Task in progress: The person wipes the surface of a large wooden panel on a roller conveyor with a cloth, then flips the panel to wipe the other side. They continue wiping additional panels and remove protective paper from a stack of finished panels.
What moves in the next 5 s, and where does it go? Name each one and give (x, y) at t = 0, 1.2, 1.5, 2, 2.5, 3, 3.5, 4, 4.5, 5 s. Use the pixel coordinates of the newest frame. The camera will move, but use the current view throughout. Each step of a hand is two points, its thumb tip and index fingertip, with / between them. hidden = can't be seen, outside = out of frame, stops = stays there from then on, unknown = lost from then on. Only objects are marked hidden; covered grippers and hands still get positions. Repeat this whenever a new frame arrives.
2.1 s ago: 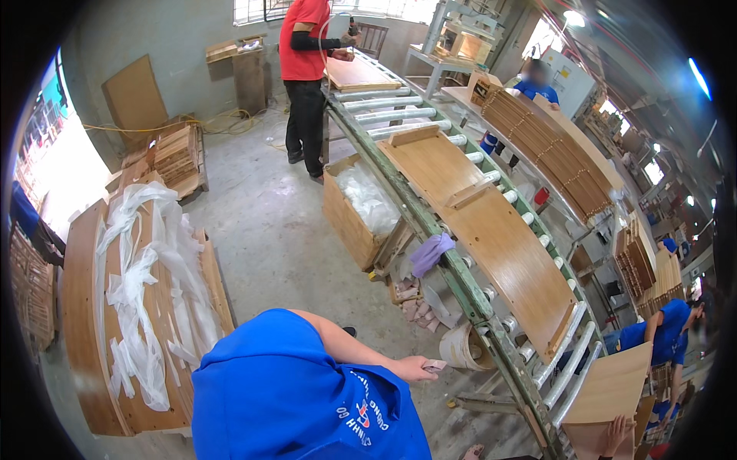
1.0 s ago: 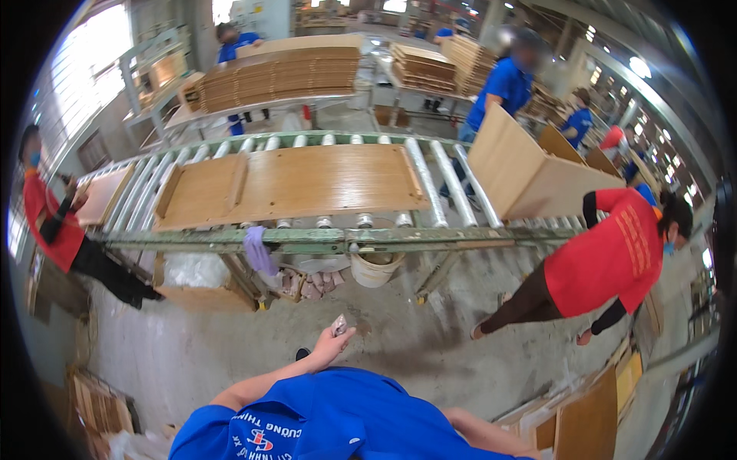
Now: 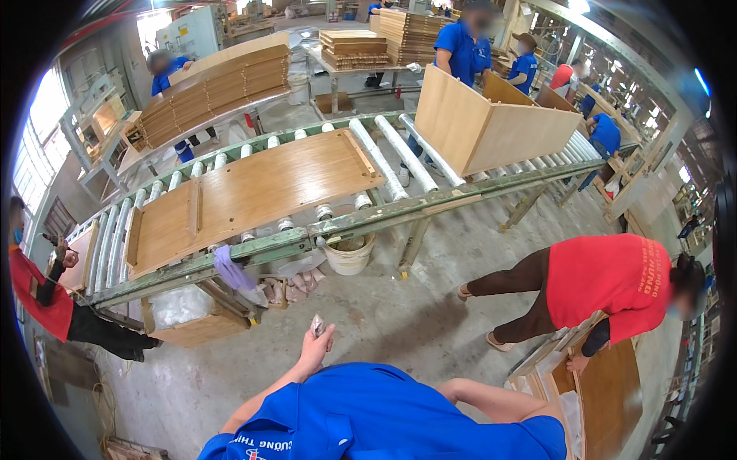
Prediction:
small folded pinkish sanding cloth: (317, 325) (394, 332) (396, 332) (403, 331) (397, 337) (380, 338) (371, 320) (366, 316) (370, 316) (372, 320)
left hand: (332, 325)/(328, 337) (400, 337)/(391, 341) (407, 341)/(397, 343) (412, 342)/(401, 343) (402, 353)/(391, 351) (385, 352)/(372, 350) (378, 334)/(365, 334) (374, 329)/(361, 330) (378, 331)/(364, 332) (379, 332)/(367, 333)
right hand: (427, 422)/(414, 419) outside/(391, 457) outside outside/(346, 449) outside/(318, 457) (300, 457)/(300, 450) (310, 450)/(307, 440) (310, 451)/(305, 439) (313, 450)/(315, 439) (320, 455)/(322, 445)

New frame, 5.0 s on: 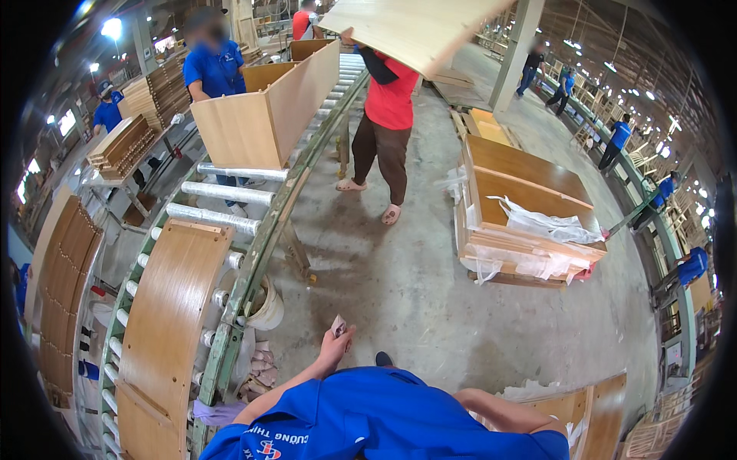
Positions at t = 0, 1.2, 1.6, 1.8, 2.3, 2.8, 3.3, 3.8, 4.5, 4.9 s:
small folded pinkish sanding cloth: (339, 327) (360, 312) (420, 273) (460, 266) (484, 232) (495, 204) (497, 183) (501, 181) (504, 187) (501, 196)
white protective foam sheet: (548, 225) (548, 225) (548, 225) (548, 225) (548, 225) (548, 225) (546, 222) (544, 233) (521, 189) (520, 192)
left hand: (353, 327)/(348, 337) (375, 315)/(368, 321) (432, 280)/(424, 287) (469, 269)/(460, 275) (494, 237)/(488, 242) (503, 208)/(494, 210) (502, 188)/(498, 188) (505, 187)/(504, 186) (509, 189)/(507, 193) (501, 198)/(501, 196)
right hand: (440, 431)/(430, 427) (437, 428)/(427, 422) (479, 393)/(465, 389) (512, 337)/(510, 338) (494, 255)/(491, 256) (515, 226)/(514, 228) (547, 220)/(552, 226) (547, 230)/(552, 235) (513, 194)/(510, 191) (508, 197)/(505, 192)

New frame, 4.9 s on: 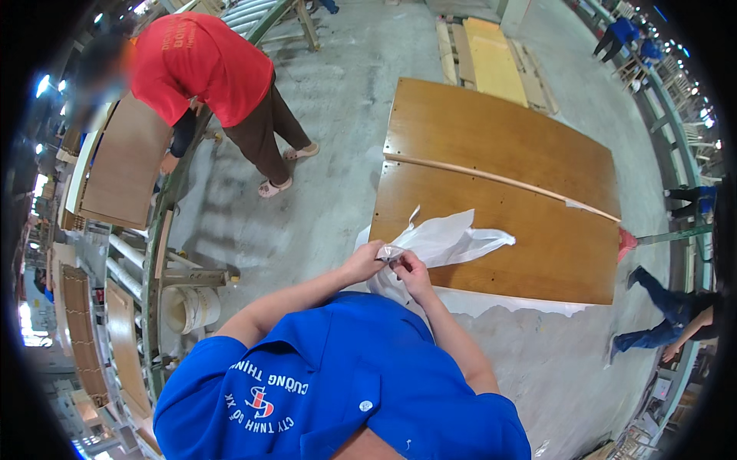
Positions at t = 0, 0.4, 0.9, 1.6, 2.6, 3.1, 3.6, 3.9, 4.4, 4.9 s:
small folded pinkish sanding cloth: (386, 253) (341, 279) (431, 244) (453, 225) (435, 196) (448, 234) (423, 309) (433, 358) (388, 382) (363, 366)
white protective foam sheet: (440, 240) (388, 258) (300, 240) (344, 126) (384, 92) (378, 135) (346, 194) (320, 256) (334, 259) (378, 225)
long varnished wooden panel: (507, 140) (507, 140) (507, 140) (507, 140) (486, 166) (487, 185) (480, 211) (463, 228) (451, 242) (457, 243)
left hand: (383, 260)/(387, 251) (344, 289)/(347, 280) (233, 230)/(239, 221) (353, 108)/(358, 105) (401, 105)/(395, 107) (395, 139)/(382, 144) (351, 216)/(341, 220) (328, 292)/(321, 289) (360, 260)/(351, 257) (420, 204)/(410, 214)
right hand: (392, 264)/(391, 251) (346, 280)/(341, 268) (429, 243)/(426, 236) (443, 222)/(441, 219) (427, 189)/(429, 192) (443, 229)/(442, 232) (419, 303)/(426, 304) (435, 352)/(441, 356) (396, 382)/(397, 388) (376, 369)/(375, 369)

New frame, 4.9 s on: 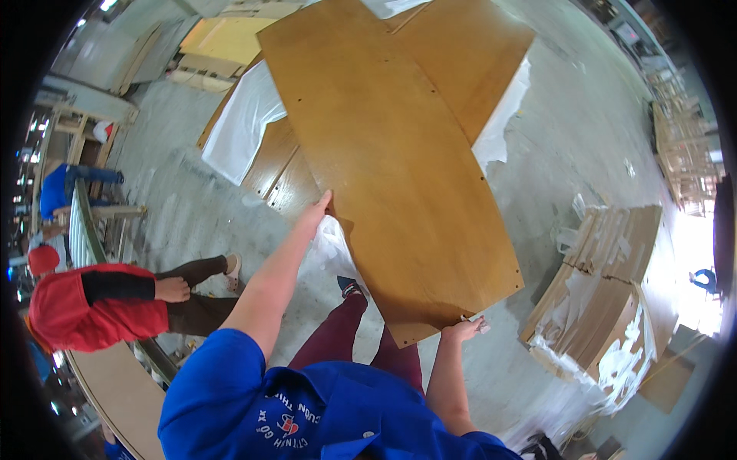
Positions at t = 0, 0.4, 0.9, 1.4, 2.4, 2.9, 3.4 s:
small folded pinkish sanding cloth: (477, 324) (492, 325) (502, 334) (528, 284) (307, 165) (182, 181) (180, 158)
white protective foam sheet: (332, 244) (342, 251) (347, 305) (355, 309) (254, 322) (263, 350) (272, 312)
long varnished wooden panel: (391, 161) (395, 165) (361, 189) (344, 200) (330, 159) stops
left hand: (328, 188)/(335, 203) (342, 198)/(350, 207) (343, 265)/(350, 267) (349, 267)/(352, 271) (257, 329)/(256, 329) (264, 345)/(268, 347) (277, 337)/(280, 335)
right hand: (486, 315)/(485, 313) (498, 318)/(496, 316) (508, 330)/(509, 324) (530, 276)/(529, 270) (314, 154)/(305, 142) (178, 170)/(177, 172) (177, 158)/(180, 156)

